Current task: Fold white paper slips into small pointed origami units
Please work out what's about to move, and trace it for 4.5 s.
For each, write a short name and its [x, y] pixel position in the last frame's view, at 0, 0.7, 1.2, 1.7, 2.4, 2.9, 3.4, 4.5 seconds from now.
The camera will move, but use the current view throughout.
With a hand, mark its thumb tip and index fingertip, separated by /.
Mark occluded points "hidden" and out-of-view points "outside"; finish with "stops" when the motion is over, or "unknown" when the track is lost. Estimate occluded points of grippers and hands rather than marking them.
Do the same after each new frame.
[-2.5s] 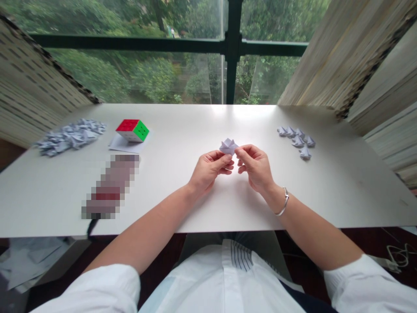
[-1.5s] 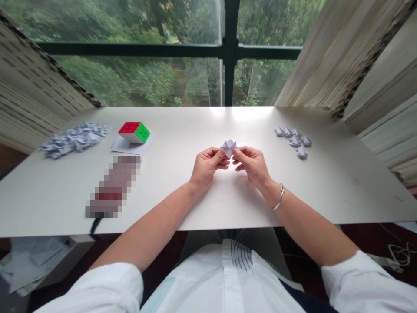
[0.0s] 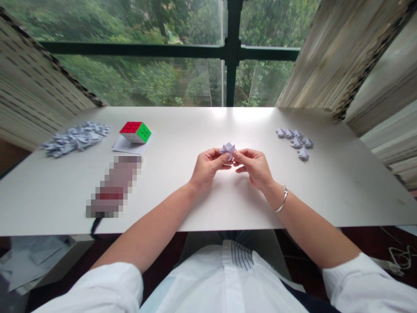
left hand: [231, 155]/[229, 154] [228, 153]/[224, 154] [228, 154]/[223, 154] [228, 155]/[222, 149] [229, 157]/[223, 153] [228, 158]/[224, 154] [230, 159]/[225, 156] [226, 155]/[219, 150]
right hand: [234, 152]/[235, 157] [231, 156]/[233, 156] [231, 155]/[234, 155] [231, 155]/[234, 154] [230, 160]/[229, 159] stops

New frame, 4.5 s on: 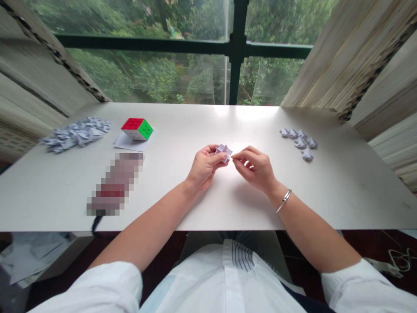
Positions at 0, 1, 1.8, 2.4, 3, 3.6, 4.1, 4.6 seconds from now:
folded white paper origami unit: [224, 152] [228, 154] [229, 157] [230, 159] [228, 157] [231, 158] stops
left hand: [230, 155]/[222, 149] [235, 159]/[226, 151] [235, 160]/[231, 151] [234, 157]/[230, 155] [230, 154]/[224, 152] [235, 157]/[231, 146] [237, 157]/[229, 153] [236, 157]/[228, 154]
right hand: [235, 161]/[232, 162] [231, 160]/[235, 164] [233, 161]/[236, 162] [239, 155]/[236, 153] [236, 163]/[230, 161] [238, 159]/[237, 160] stops

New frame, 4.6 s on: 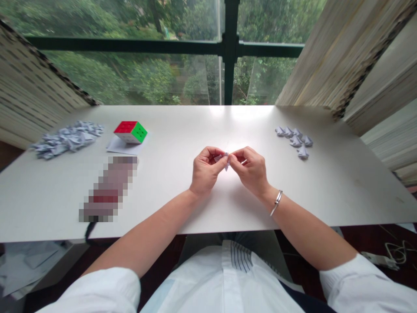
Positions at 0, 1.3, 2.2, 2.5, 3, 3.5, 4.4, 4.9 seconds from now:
left hand: [231, 159]/[223, 156] [231, 160]/[228, 160] [229, 157]/[227, 156] [229, 157]/[227, 155] [231, 161]/[229, 156] [232, 162]/[229, 162] [230, 161]/[229, 155] [229, 157]/[224, 156]

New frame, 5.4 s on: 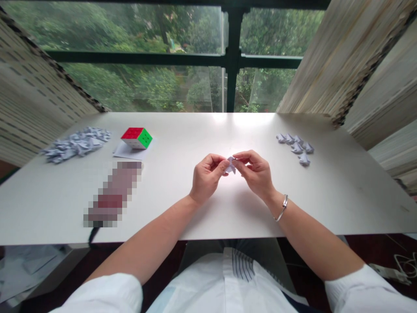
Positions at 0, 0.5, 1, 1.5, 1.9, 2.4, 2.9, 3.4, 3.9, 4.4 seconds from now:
left hand: [230, 163]/[226, 162] [232, 162]/[227, 163] [232, 165]/[226, 163] [230, 167]/[221, 161] [234, 171]/[230, 163] [226, 169]/[227, 165] [226, 173]/[232, 169] stops
right hand: [233, 162]/[234, 160] [233, 161]/[235, 164] [232, 161]/[234, 163] [232, 165]/[233, 166] [235, 165]/[236, 167] [233, 173]/[236, 168] [236, 175]/[234, 171] [237, 175]/[236, 173] stops

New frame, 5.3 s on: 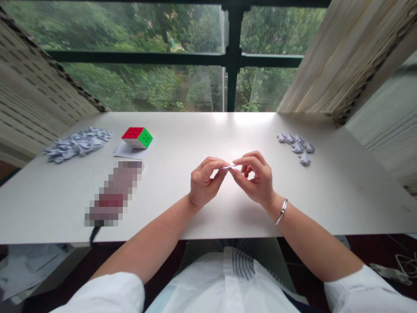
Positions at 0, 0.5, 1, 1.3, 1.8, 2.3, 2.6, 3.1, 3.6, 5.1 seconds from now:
folded white paper origami unit: [230, 166] [232, 165] [230, 163] [231, 164] [233, 158] [231, 155] [231, 155] [233, 158] stops
left hand: [228, 171]/[230, 169] [231, 170]/[232, 164] [228, 161]/[228, 160] [230, 162]/[229, 162] [234, 167]/[229, 162] [227, 160]/[226, 154] [225, 158]/[226, 155] [231, 165]/[227, 159] [232, 165]/[224, 163] [230, 163]/[223, 164]
right hand: [233, 172]/[234, 166] [237, 165]/[239, 169] [235, 160]/[236, 163] [235, 158]/[238, 165] [239, 161]/[239, 162] [234, 167]/[231, 163] [235, 167]/[231, 165] [235, 165]/[234, 166] [235, 164]/[236, 170] [233, 161]/[235, 169]

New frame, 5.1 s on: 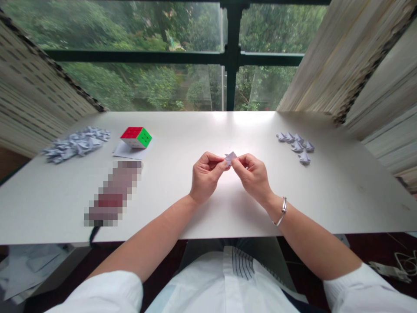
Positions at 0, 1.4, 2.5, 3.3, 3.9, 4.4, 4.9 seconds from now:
folded white paper origami unit: [230, 158] [227, 154] [228, 154] [227, 156] [230, 160] [228, 164] [225, 166]
left hand: [229, 163]/[222, 163] [225, 158]/[214, 159] [226, 159]/[215, 160] [227, 160]/[213, 157] [229, 162]/[226, 160] [226, 159]/[225, 163] [227, 159]/[224, 164]
right hand: [232, 161]/[234, 168] [229, 161]/[232, 166] [231, 160]/[233, 162] [230, 162]/[233, 164] [234, 159]/[236, 163] [232, 165]/[231, 164] [231, 170]/[229, 169]

